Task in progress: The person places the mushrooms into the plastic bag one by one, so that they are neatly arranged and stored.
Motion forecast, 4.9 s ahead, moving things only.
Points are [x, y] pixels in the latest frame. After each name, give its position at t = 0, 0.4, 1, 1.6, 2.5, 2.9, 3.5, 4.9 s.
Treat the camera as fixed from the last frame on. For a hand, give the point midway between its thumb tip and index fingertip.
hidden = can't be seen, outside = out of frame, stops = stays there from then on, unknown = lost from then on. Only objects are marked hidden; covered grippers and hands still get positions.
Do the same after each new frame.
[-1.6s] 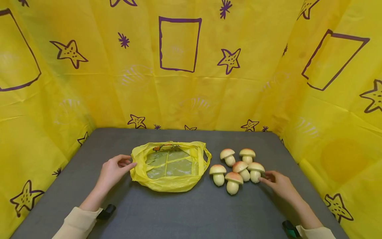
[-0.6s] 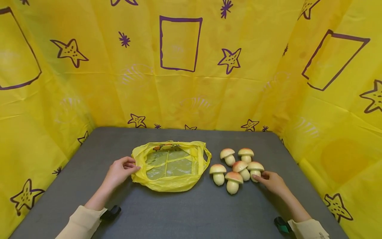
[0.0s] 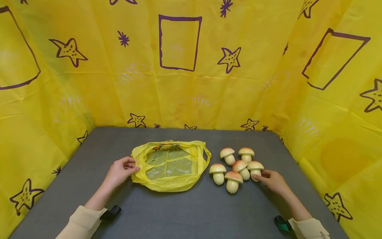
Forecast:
toy mushroom with orange-tinted cap: [255, 170] [258, 169] [258, 163] [247, 157] [235, 149] [226, 148] [213, 148] [186, 143]
right hand: [256, 179] [258, 176] [258, 170] [247, 164] [235, 155] [226, 154] [212, 155] [184, 151]

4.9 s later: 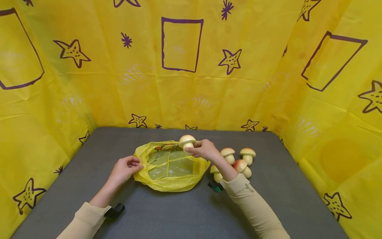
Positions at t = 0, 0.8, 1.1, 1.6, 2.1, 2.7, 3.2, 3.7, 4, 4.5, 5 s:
toy mushroom with orange-tinted cap: [187, 143] [174, 140] [169, 141] [163, 141] [160, 146] [159, 151] [160, 154] stops
right hand: [185, 150] [171, 149] [166, 147] [161, 148] [159, 151] [158, 156] [159, 159] stops

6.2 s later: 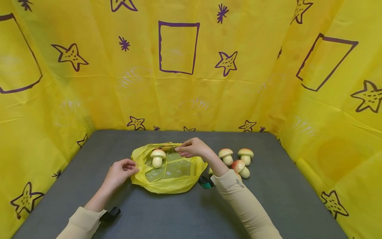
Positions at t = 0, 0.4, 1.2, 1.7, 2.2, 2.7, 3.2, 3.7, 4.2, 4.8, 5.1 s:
right hand: [175, 150] [187, 145] [213, 140] [227, 140] [236, 143] [244, 146] [251, 151] [254, 160] [249, 161] [246, 161] [246, 160]

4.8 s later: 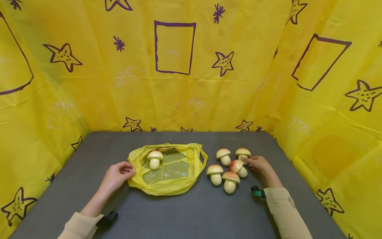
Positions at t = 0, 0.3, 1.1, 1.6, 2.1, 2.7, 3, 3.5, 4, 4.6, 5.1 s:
toy mushroom with orange-tinted cap: [243, 155] [243, 155] [250, 154] [251, 151] [246, 149] [237, 148] [232, 147] [222, 146] [212, 145] [201, 144] [193, 145]
right hand: [244, 160] [243, 160] [249, 158] [249, 155] [245, 153] [237, 152] [231, 152] [222, 150] [212, 149] [200, 149] [192, 149]

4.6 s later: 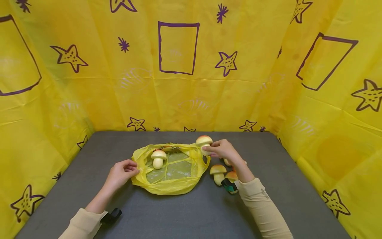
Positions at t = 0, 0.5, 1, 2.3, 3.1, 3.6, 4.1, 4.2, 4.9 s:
toy mushroom with orange-tinted cap: [204, 144] [196, 144] [188, 146] [175, 154] [175, 156] stops
right hand: [203, 149] [195, 149] [187, 150] [174, 159] [174, 161] [173, 164] [173, 165] [173, 165] [178, 161]

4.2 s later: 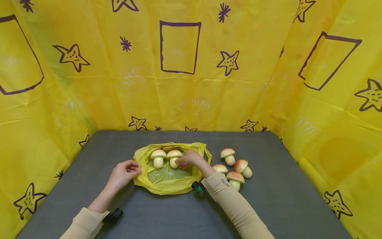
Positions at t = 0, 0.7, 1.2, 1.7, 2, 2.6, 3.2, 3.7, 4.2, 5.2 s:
right hand: [174, 165] [179, 161] [185, 157] [195, 153] [203, 151] [221, 150] [235, 151] [245, 153] [248, 162] [246, 170]

